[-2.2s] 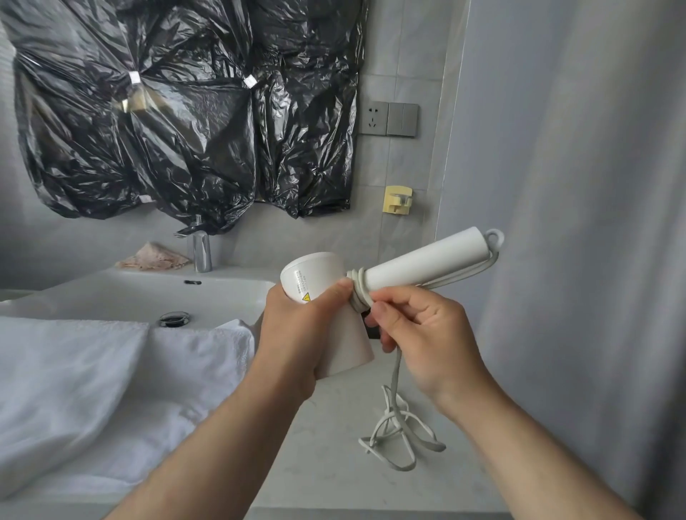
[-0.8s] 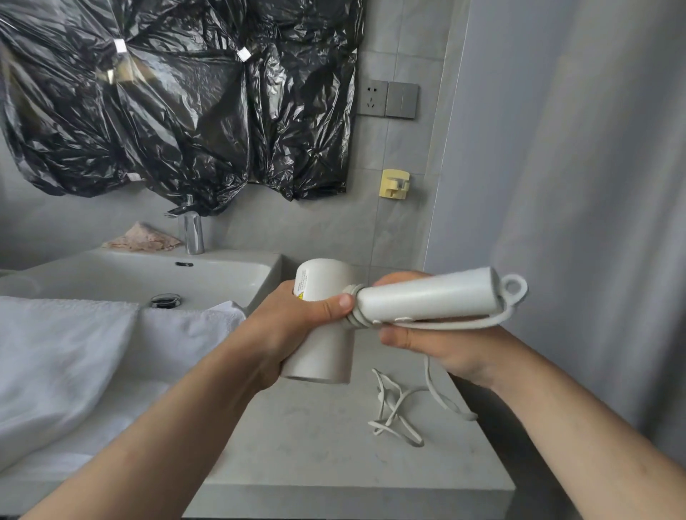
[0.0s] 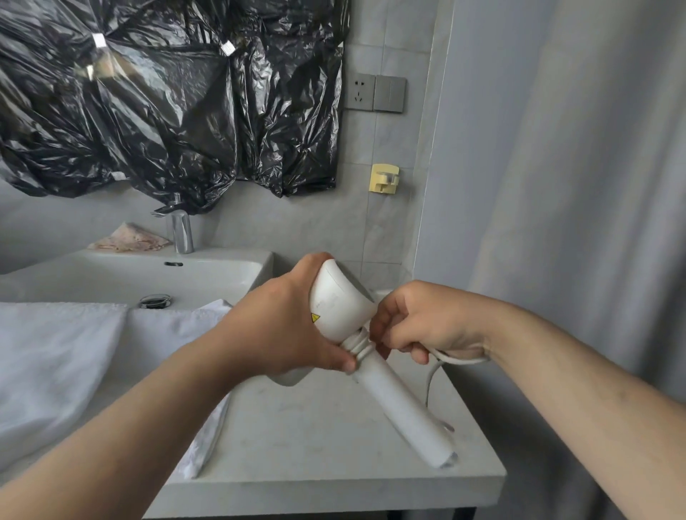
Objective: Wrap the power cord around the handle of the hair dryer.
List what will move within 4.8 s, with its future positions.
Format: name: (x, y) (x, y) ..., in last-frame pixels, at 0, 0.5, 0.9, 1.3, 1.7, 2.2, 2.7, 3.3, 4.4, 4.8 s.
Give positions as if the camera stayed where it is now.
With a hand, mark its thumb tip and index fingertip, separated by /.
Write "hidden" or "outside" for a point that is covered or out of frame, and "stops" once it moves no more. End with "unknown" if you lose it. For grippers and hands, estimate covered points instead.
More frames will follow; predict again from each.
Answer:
white hair dryer with power cord: (359, 345) (328, 272) (324, 267) (328, 262) (337, 265) (347, 272) (351, 283) (364, 364) (337, 312) (337, 291)
left hand: (362, 374)/(343, 267) (352, 305)/(296, 216) (353, 300)/(287, 212) (352, 281)/(281, 224) (338, 265)/(285, 232) (339, 267)/(315, 264) (334, 278)/(330, 283) (357, 350)/(355, 286) (345, 308)/(315, 270) (349, 305)/(306, 246)
right hand: (393, 346)/(375, 345) (373, 287)/(361, 262) (358, 277)/(352, 258) (354, 282)/(353, 250) (357, 289)/(354, 264) (367, 290)/(360, 276) (363, 299)/(392, 318) (385, 382)/(376, 379) (346, 326)/(358, 322) (348, 309)/(364, 301)

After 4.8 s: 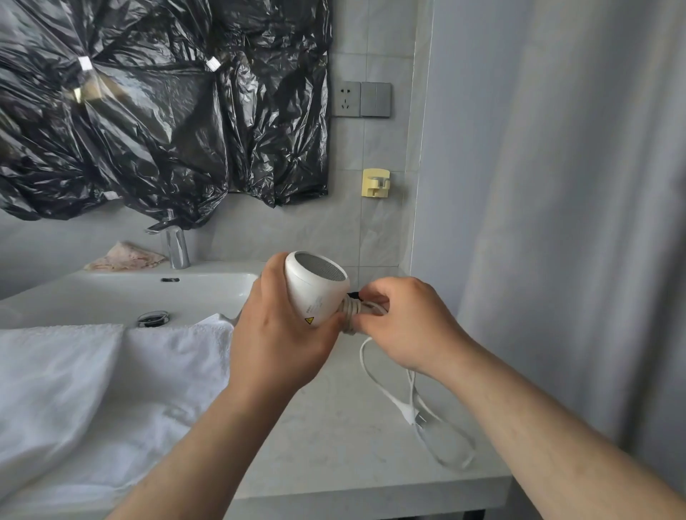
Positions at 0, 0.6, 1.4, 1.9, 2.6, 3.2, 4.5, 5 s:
white hair dryer with power cord: (330, 300) (323, 278) (322, 272) (309, 258) (332, 284) (348, 347) (309, 264) (319, 279)
left hand: (343, 314)/(297, 257) (329, 287)/(280, 227) (332, 280)/(280, 229) (305, 260)/(249, 239) (314, 283)/(306, 281) (333, 335)/(323, 296) (306, 265)/(249, 226) (312, 276)/(274, 259)
right hand: (343, 317)/(358, 308) (377, 267)/(367, 276) (368, 261)/(359, 272) (347, 270)/(336, 258) (346, 289)/(375, 323) (376, 348)/(370, 345) (351, 272)/(338, 255) (355, 291)/(348, 282)

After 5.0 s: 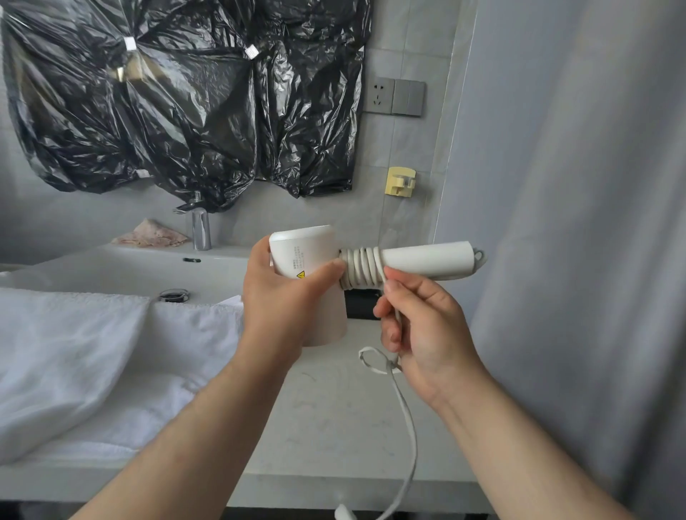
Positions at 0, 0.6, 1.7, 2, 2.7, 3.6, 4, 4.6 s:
white hair dryer with power cord: (348, 268) (357, 281) (363, 290) (342, 269) (336, 257) (355, 272) (369, 317) (380, 298)
left hand: (342, 264)/(305, 245) (340, 276)/(325, 276) (365, 306)/(345, 218) (342, 282)/(311, 223) (349, 273)/(307, 215) (336, 274)/(319, 250) (347, 310)/(347, 261) (373, 311)/(365, 223)
right hand: (383, 283)/(379, 273) (380, 290)/(394, 319) (404, 314)/(402, 318) (402, 288)/(407, 296) (403, 260)/(400, 292) (393, 294)/(393, 307) (422, 357)/(416, 337) (425, 308)/(407, 309)

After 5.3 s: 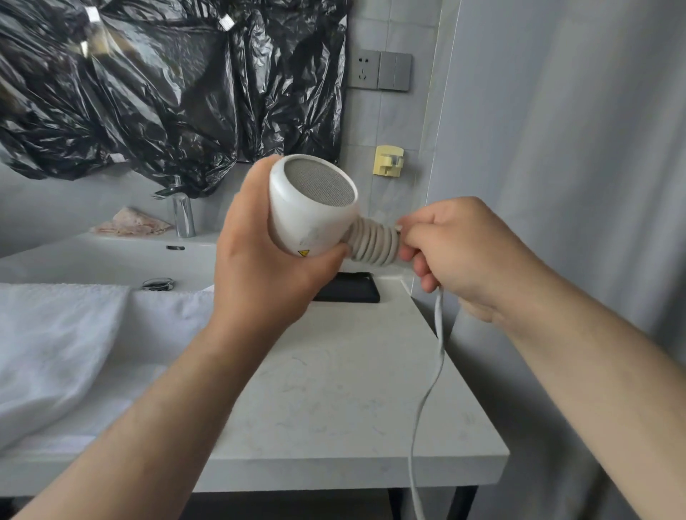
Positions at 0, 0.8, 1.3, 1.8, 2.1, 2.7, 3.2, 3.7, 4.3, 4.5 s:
white hair dryer with power cord: (338, 223) (324, 226) (346, 279) (354, 285) (344, 269) (329, 274) (339, 280) (338, 267) (324, 263) (324, 273)
left hand: (344, 243)/(301, 169) (303, 233)/(280, 216) (320, 275)/(309, 229) (346, 290)/(329, 215) (346, 282)/(315, 223) (343, 284)/(292, 223) (352, 291)/(308, 231) (354, 279)/(298, 217) (331, 265)/(272, 220) (320, 264)/(270, 236)
right hand: (412, 234)/(397, 250) (369, 243)/(371, 273) (404, 300)/(397, 290) (402, 297)/(391, 298) (362, 323)/(384, 305) (355, 310)/(380, 294) (367, 315)/(378, 301) (397, 263)/(396, 245) (382, 263)/(382, 293) (372, 278)/(365, 308)

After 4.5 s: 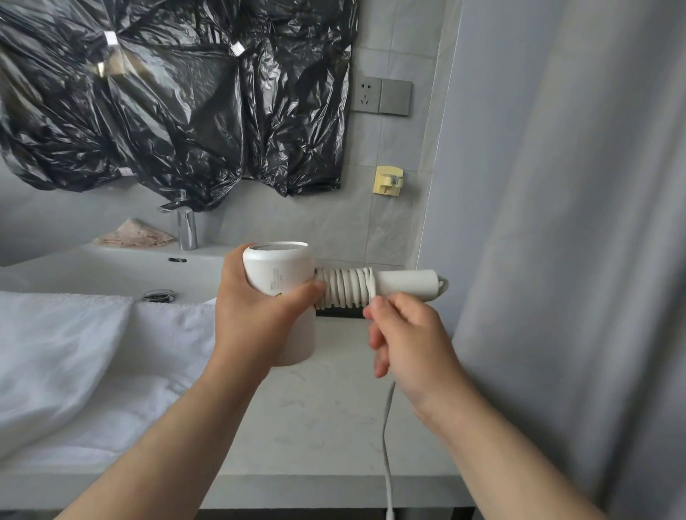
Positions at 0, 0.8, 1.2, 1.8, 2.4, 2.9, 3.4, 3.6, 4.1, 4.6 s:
white hair dryer with power cord: (327, 289) (332, 351) (322, 297) (320, 334) (340, 397) (340, 405) stops
left hand: (323, 281)/(275, 253) (316, 328)/(322, 272) (316, 292)/(281, 224) (304, 330)/(286, 322) (322, 386)/(313, 402) (338, 375)/(327, 326) (336, 369)/(338, 360) (338, 371)/(340, 358) (339, 375)/(338, 356) (344, 375)/(347, 357)
right hand: (373, 295)/(366, 324) (392, 380)/(382, 367) (391, 303)/(388, 309) (366, 318)/(371, 325) (358, 350)/(365, 353) (339, 357)/(342, 347) (361, 385)/(340, 363) (364, 404)/(371, 423) (384, 362)/(377, 384) (351, 377)/(361, 376)

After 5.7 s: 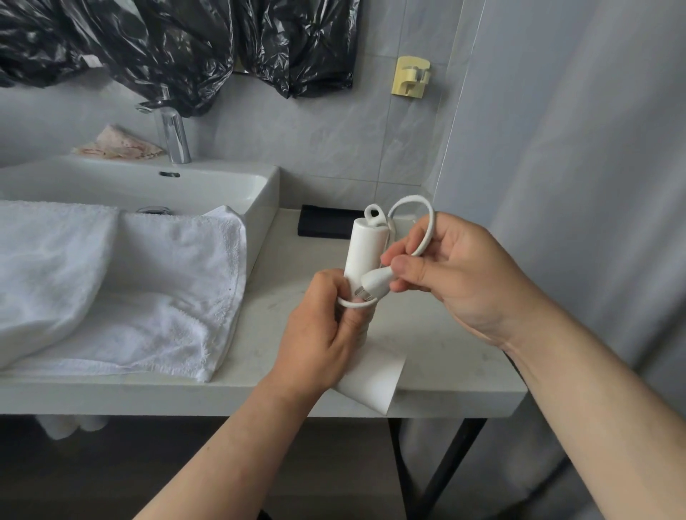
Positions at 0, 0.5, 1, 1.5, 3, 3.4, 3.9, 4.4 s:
left hand: (369, 299)/(353, 299) (371, 305)/(358, 297) (371, 305)/(356, 292) (366, 307)/(357, 289) (361, 298)/(352, 303) (365, 299)/(356, 291) (362, 297)/(338, 251) (361, 292)/(357, 271)
right hand: (393, 264)/(407, 253) (368, 268)/(375, 258) (380, 267)/(383, 263) (380, 285)/(384, 285) (327, 226)/(323, 228) (361, 252)/(352, 247) (363, 279)/(349, 277) (387, 314)/(393, 280)

